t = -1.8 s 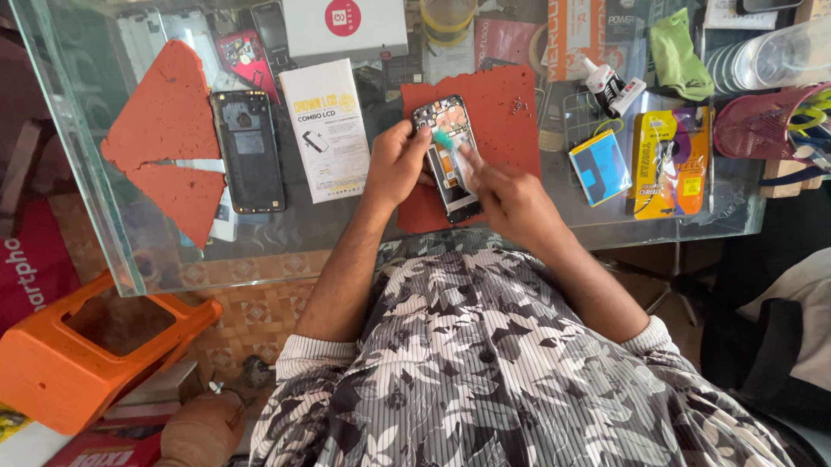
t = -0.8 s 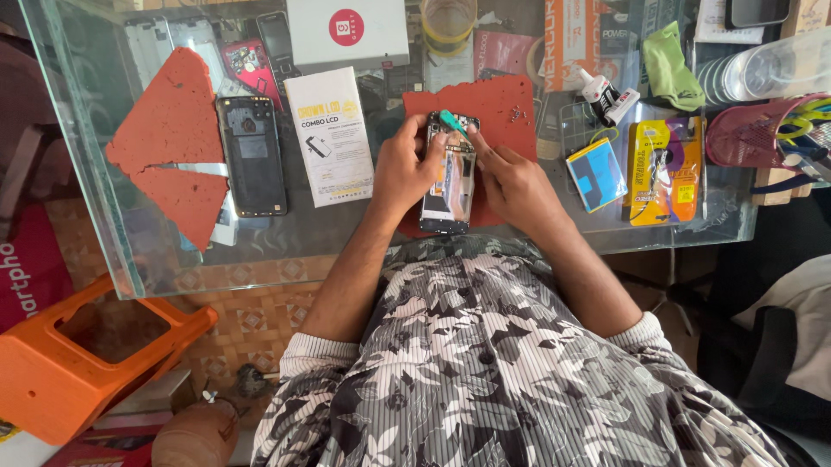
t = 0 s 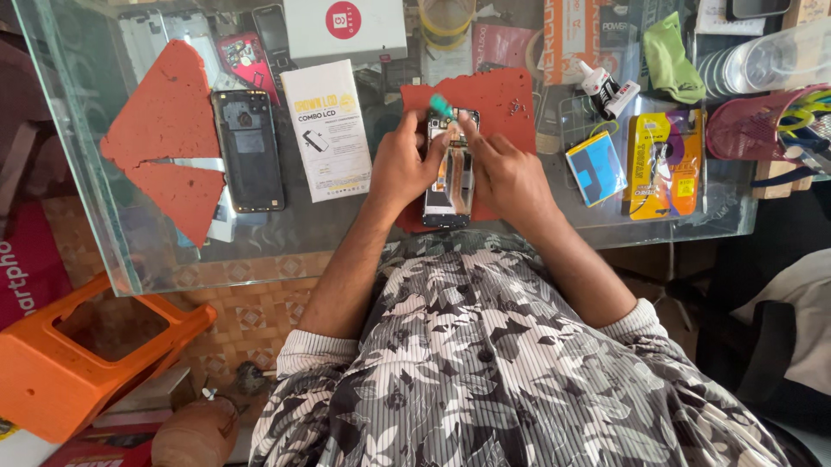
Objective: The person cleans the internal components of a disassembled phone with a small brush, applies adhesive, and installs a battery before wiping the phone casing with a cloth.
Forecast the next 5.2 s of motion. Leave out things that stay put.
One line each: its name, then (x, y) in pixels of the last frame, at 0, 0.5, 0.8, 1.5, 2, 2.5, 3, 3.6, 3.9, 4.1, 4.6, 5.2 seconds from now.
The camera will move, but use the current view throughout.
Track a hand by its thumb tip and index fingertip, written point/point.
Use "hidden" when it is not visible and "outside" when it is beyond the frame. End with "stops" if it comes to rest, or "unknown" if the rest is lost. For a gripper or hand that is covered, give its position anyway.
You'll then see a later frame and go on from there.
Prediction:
disassembled phone with exposed internals: (449, 169) (450, 150) (452, 147) (455, 143) (452, 143) (459, 139) (453, 141) (456, 140) (460, 141) (466, 143) (466, 146) (460, 149)
green toothbrush: (452, 114) (472, 145) (478, 156) (487, 148) (478, 153) (490, 171) (504, 188) (578, 145) (656, 103) stops
left hand: (447, 137)/(431, 120) (429, 131)/(419, 113) (429, 128)/(416, 111) (436, 132)/(413, 109) (435, 130)/(413, 111) (437, 129)/(418, 108) (436, 128)/(415, 108) (437, 127)/(416, 109) (436, 128)/(419, 107) (444, 128)/(428, 115) (443, 130)/(454, 101) (454, 124)/(456, 114)
right hand: (481, 162)/(464, 114) (495, 187)/(485, 143) (501, 194)/(485, 149) (506, 187)/(496, 147) (500, 190)/(487, 150) (503, 202)/(488, 164) (523, 214)/(502, 188) (573, 182)/(570, 153) (635, 138)/(651, 105) (491, 156)/(514, 133) (481, 127)/(475, 119) (468, 130)/(464, 119)

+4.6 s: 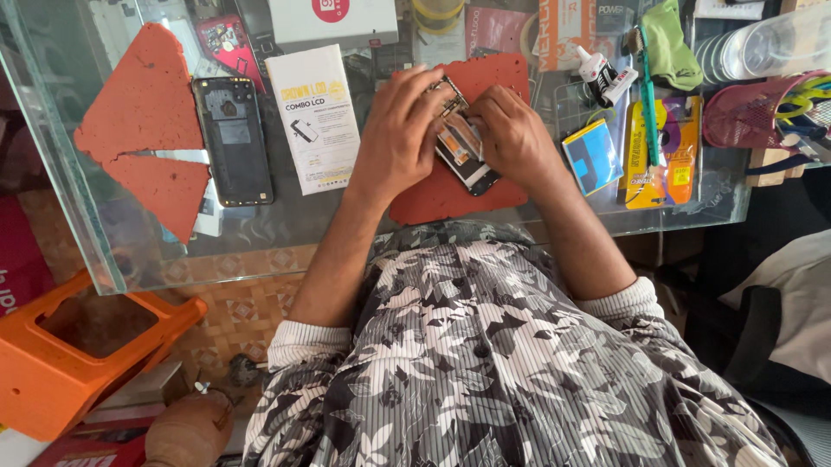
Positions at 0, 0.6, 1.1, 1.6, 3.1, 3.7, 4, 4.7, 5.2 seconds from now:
disassembled phone with exposed internals: (457, 137) (451, 141) (453, 145) (450, 140) (488, 143) (493, 145) (493, 145) (468, 139) (466, 141)
green toothbrush: (649, 101) (649, 101) (649, 101) (649, 101) (649, 101) (649, 101) (649, 101) (646, 84) (505, 158)
translucent plastic film: hidden hidden hidden (457, 140) (612, 36) (489, 126) hidden hidden hidden
left hand: (434, 120)/(446, 90) (446, 114)/(448, 104) (449, 112)/(447, 105) (445, 111)/(445, 106) (461, 139)/(447, 101) (483, 142)/(476, 134) (468, 111)/(434, 44) (463, 185)/(440, 136) (450, 178)/(434, 142)
right hand: (473, 117)/(468, 109) (460, 120)/(456, 110) (470, 129)/(459, 118) (467, 155)/(467, 147) (627, 55)/(657, 12) (547, 135)/(530, 101) (607, 105)/(606, 89) (639, 115)/(649, 90) (506, 178)/(489, 158)

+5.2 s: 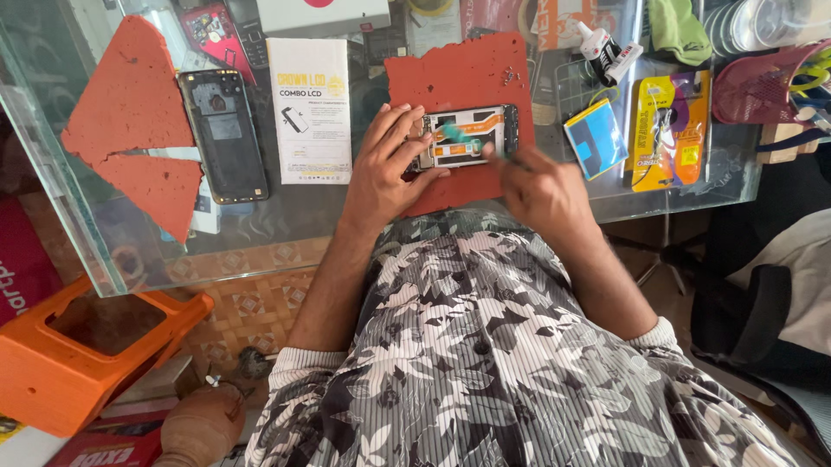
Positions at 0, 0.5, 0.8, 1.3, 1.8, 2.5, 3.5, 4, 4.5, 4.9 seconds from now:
disassembled phone with exposed internals: (458, 139) (459, 137) (460, 137) (459, 137) (459, 137) (461, 134) (460, 135) (490, 168) (474, 176) (485, 170)
green toothbrush: (500, 154) (501, 161) (499, 159) (485, 149) (527, 135) (516, 144) (604, 153) (582, 188) (583, 184) (578, 175)
left hand: (446, 174)/(428, 137) (447, 174)/(429, 136) (447, 174)/(429, 137) (445, 174)/(424, 142) (447, 172)/(425, 142) (447, 172)/(424, 144) (501, 170)/(501, 86) (523, 180)/(473, 135) (513, 190)/(463, 147) (513, 205)/(492, 146)
right hand: (504, 172)/(486, 152) (511, 185)/(485, 157) (510, 182)/(484, 154) (495, 173)/(470, 144) (545, 162)/(528, 135) (534, 178)/(522, 148) (601, 162)/(604, 144) (525, 211)/(578, 193) (521, 214)/(583, 189) (516, 209)/(572, 175)

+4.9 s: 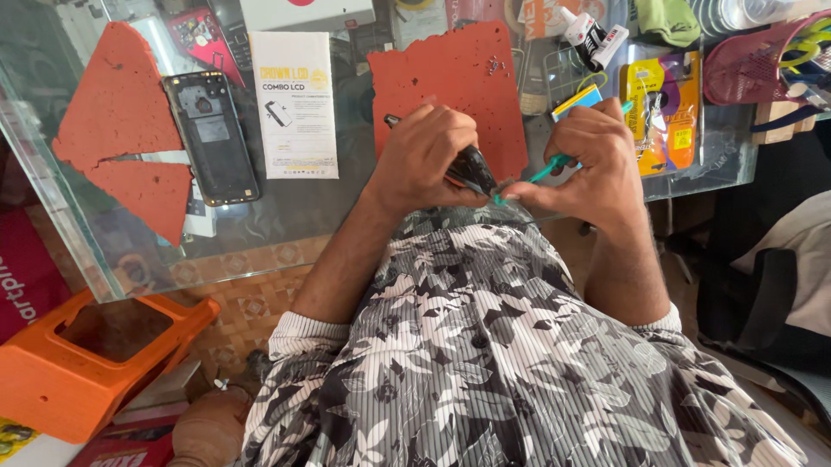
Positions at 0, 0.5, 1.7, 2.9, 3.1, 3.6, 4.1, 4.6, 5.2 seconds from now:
disassembled phone with exposed internals: (461, 161) (459, 158) (459, 154) (462, 163) (471, 164) (464, 149) (449, 129) stops
green toothbrush: (558, 162) (555, 166) (553, 163) (541, 179) (553, 175) (597, 122) (507, 124) (492, 137) (454, 142)
left hand: (498, 196)/(472, 137) (497, 198)/(473, 132) (493, 197)/(477, 122) (504, 204)/(483, 135) (504, 208)/(494, 134) (493, 188)/(496, 105) (483, 169)/(447, 73) (417, 166)/(403, 138) (421, 166)/(410, 136)
right hand: (502, 201)/(557, 163) (501, 203)/(550, 170) (497, 198)/(548, 166) (490, 221)/(546, 180) (499, 218)/(556, 177) (529, 140)/(595, 133) (524, 164)/(509, 113) (503, 163)/(486, 128) (461, 165)/(426, 116)

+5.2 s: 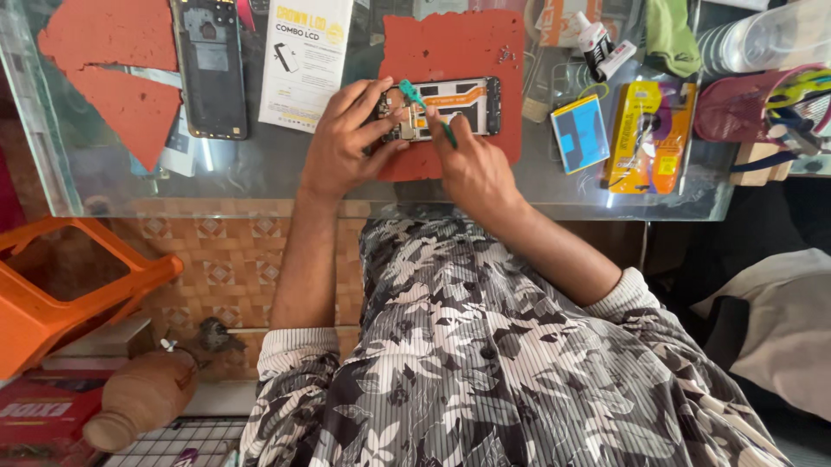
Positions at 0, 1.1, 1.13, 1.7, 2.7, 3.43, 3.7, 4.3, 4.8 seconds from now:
green toothbrush: (445, 128) (393, 150) (390, 149) (372, 150) (398, 157) (395, 113) (401, 112) (404, 106) (481, 100)
left hand: (407, 146)/(403, 113) (394, 153)/(375, 76) (394, 153)/(375, 75) (393, 159)/(374, 74) (407, 157)/(397, 109) (404, 149)/(405, 112) (405, 148)/(405, 113) stops
right hand: (447, 154)/(423, 95) (442, 188)/(417, 149) (444, 191)/(419, 152) (437, 187)/(410, 150) (466, 192)/(444, 154) (457, 167)/(442, 125) (445, 157)/(431, 120) (457, 156)/(444, 121) (512, 149)/(509, 111)

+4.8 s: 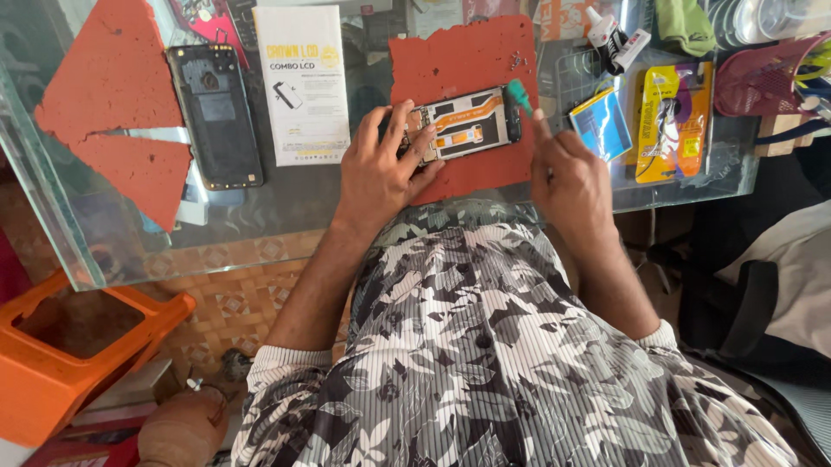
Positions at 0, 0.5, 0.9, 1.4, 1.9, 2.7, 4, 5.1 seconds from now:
green toothbrush: (535, 117) (556, 173) (657, 105) (644, 122) stops
blue phone battery with yellow edge: (601, 127) (601, 127) (601, 127) (590, 130) (543, 153) (459, 138) (461, 126) (469, 139)
left hand: (438, 165)/(427, 130) (435, 166)/(426, 128) (436, 169)/(426, 129) (439, 161)/(422, 102) (450, 171)/(446, 128) (424, 138)/(443, 80) (476, 169)/(464, 94) (471, 177)/(480, 111)
right hand: (541, 149)/(534, 112) (548, 200)/(532, 167) (615, 155)/(612, 149) (567, 152)/(620, 108) (560, 158)/(556, 143) (476, 186)/(484, 165) (481, 177)/(488, 170) (490, 167)/(494, 164)

